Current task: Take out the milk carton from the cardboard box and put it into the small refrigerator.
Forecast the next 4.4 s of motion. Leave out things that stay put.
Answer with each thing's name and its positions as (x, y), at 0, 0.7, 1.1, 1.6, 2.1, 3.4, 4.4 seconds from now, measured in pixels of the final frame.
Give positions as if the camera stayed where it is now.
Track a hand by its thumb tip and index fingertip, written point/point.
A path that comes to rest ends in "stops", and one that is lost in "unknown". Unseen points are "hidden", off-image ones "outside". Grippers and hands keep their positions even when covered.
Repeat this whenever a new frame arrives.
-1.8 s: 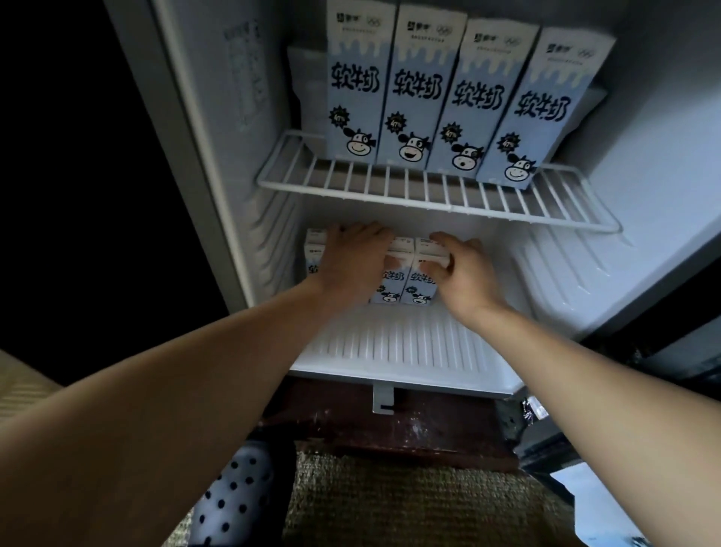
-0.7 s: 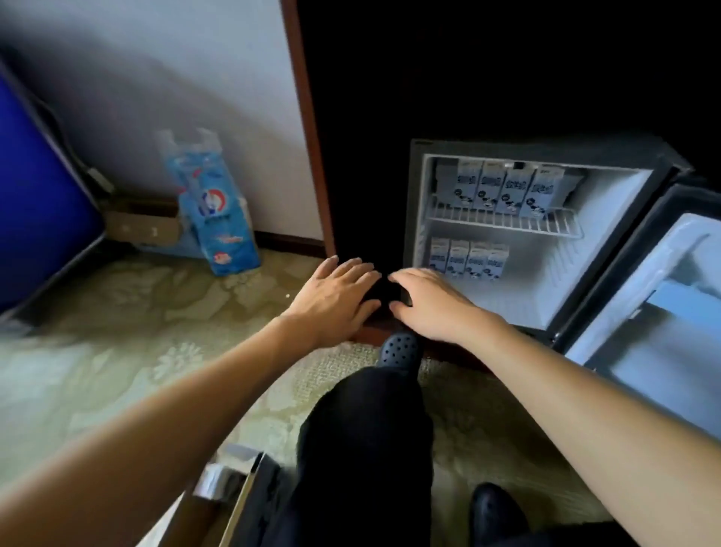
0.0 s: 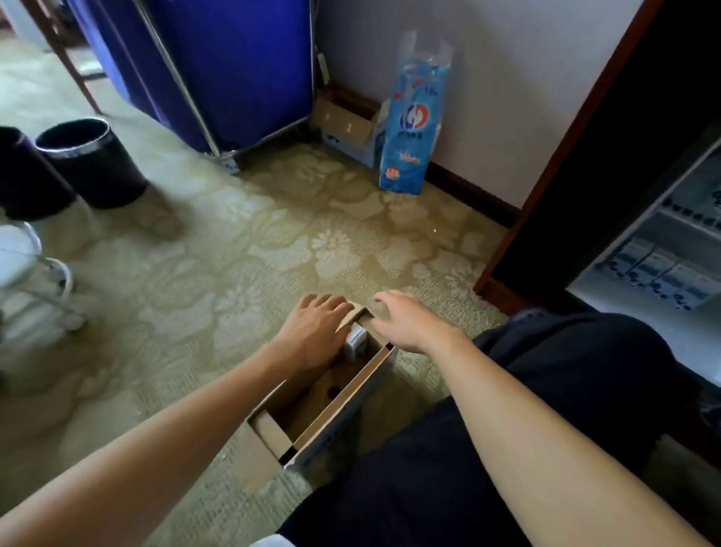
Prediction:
blue and white milk carton: (356, 341) (361, 339) (358, 338) (394, 301) (595, 231) (720, 316) outside
left hand: (353, 322)/(357, 301) (361, 346)/(349, 336) (360, 341)/(357, 325) (398, 329)/(397, 306) (581, 252)/(566, 225) outside (687, 302)/outside
right hand: (376, 317)/(377, 294) (377, 327)/(372, 314) (373, 334)/(356, 313) (407, 293)/(402, 281) (630, 236)/(628, 204) outside outside

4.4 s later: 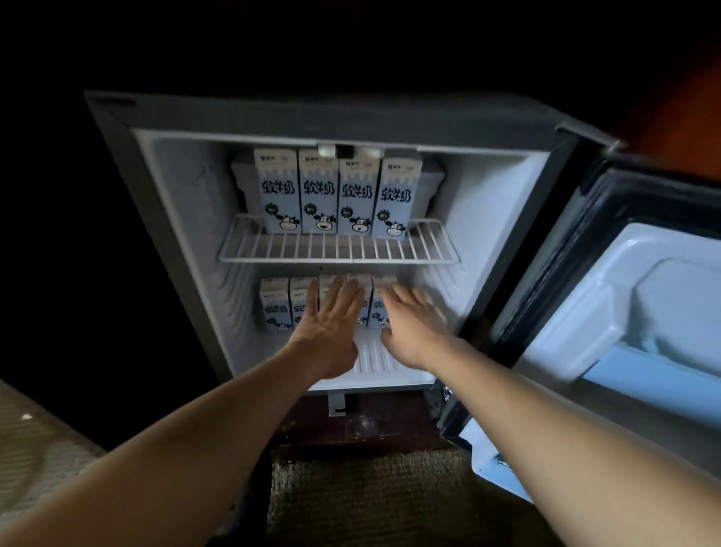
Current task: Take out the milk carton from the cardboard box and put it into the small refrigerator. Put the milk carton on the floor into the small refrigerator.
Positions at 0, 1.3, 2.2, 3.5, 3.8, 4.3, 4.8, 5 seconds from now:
blue and white milk carton: hidden hidden outside hidden hidden hidden (298, 253) (283, 238)
blue and white milk carton: hidden hidden outside hidden hidden hidden (359, 255) (335, 240)
left hand: (348, 337)/(360, 280) outside outside outside unknown

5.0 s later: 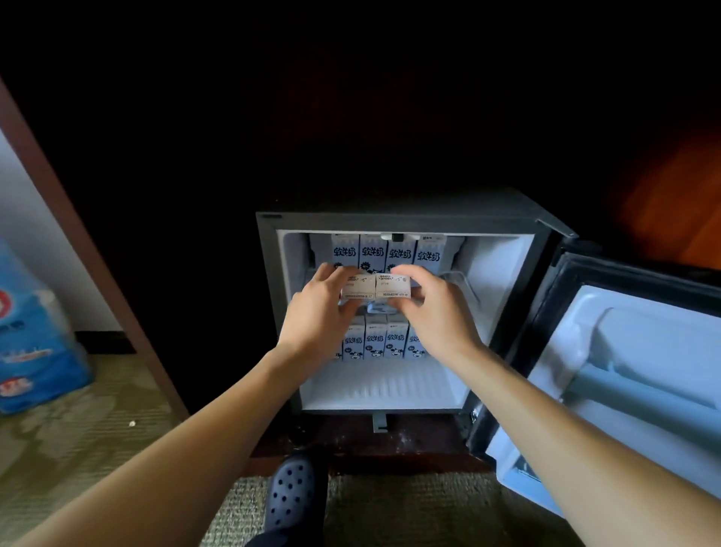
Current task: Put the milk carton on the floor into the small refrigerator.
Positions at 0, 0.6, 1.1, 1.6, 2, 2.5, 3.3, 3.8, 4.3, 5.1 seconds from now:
blue and white milk carton: (359, 291) (353, 274) (347, 271) stops
blue and white milk carton: (392, 292) (385, 276) (377, 271) stops
left hand: (358, 296)/(358, 266) (350, 286)/(348, 275) (337, 299)/(333, 297) (337, 305)/(325, 297) (356, 357)/(352, 306) outside outside outside outside outside
right hand: (391, 300)/(390, 270) (382, 286)/(392, 280) (377, 299)/(387, 287) (371, 303)/(390, 284) (411, 365)/(419, 317) outside outside outside outside outside

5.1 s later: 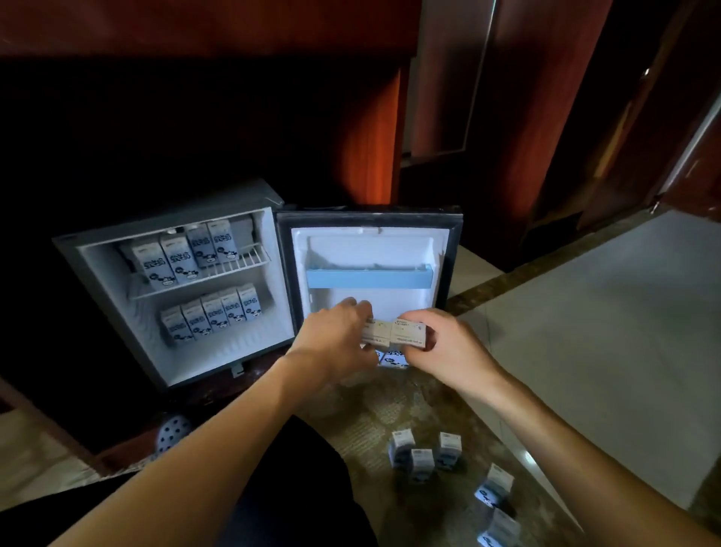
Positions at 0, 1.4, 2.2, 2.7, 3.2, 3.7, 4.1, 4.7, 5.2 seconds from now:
blue and white milk carton: (377, 339) (204, 262) (214, 253) (212, 250) (210, 250) (205, 253) stops
blue and white milk carton: (406, 341) (222, 253) (228, 243) stops
left hand: (378, 347)/(368, 326) (208, 267)/(199, 254) (215, 252)/(198, 236) (210, 256)/(201, 250) (223, 283)/(211, 260) (220, 302)/(214, 274) (219, 302)/(214, 271) (219, 307)/(220, 279) (245, 301)/(248, 276)
right hand: (404, 352)/(394, 333) (233, 260)/(219, 244) (236, 246)/(231, 226) (232, 256)/(240, 239) (232, 261)/(241, 256) (237, 264)/(239, 259) (238, 264)/(238, 259) (240, 271)/(240, 262) (267, 277)/(267, 256)

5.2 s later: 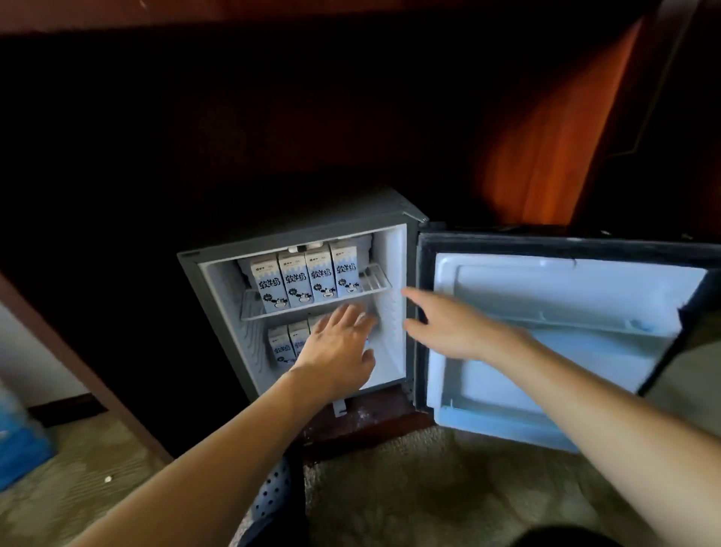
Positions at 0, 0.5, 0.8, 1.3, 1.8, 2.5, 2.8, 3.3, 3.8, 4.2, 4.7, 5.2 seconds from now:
blue and white milk carton: hidden outside outside outside outside outside outside (498, 378) (318, 380) (301, 376) (297, 366) (296, 365)
blue and white milk carton: hidden outside outside outside outside outside outside (536, 379) (350, 370) (327, 370) (318, 361) (319, 361)
left hand: (373, 346)/(376, 311) (683, 458)/(675, 393) outside outside outside outside outside (492, 363)/(498, 324) (331, 371)/(330, 347) (308, 371)/(310, 353) (301, 360)/(298, 343) (298, 381)/(290, 384)
right hand: (405, 317)/(401, 286) outside/(713, 403) outside outside outside outside outside (539, 390)/(521, 345) (354, 374)/(341, 347) (334, 365)/(322, 350) (324, 356)/(320, 336) (322, 373)/(326, 375)

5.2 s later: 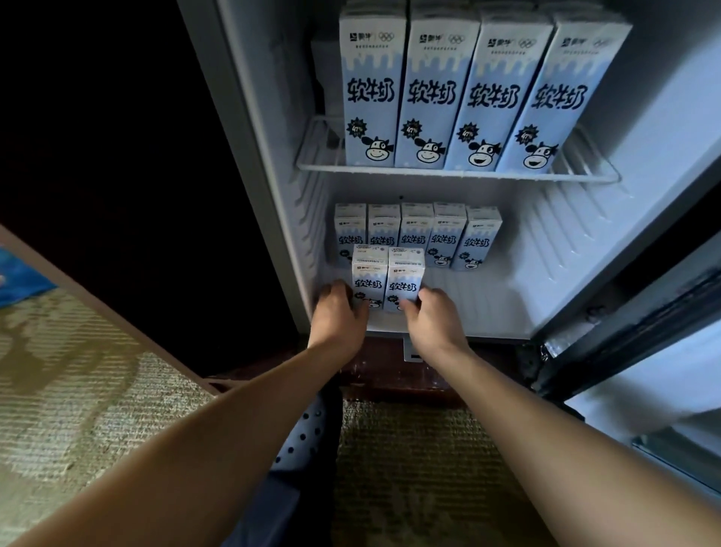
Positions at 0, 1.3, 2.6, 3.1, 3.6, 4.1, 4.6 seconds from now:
blue and white milk carton: (368, 277) (353, 257) stops
blue and white milk carton: (403, 280) (387, 257) (381, 258) stops
left hand: (363, 300)/(351, 300) (353, 291)/(339, 289) unknown
right hand: (402, 299)/(405, 302) (391, 289)/(398, 295) unknown

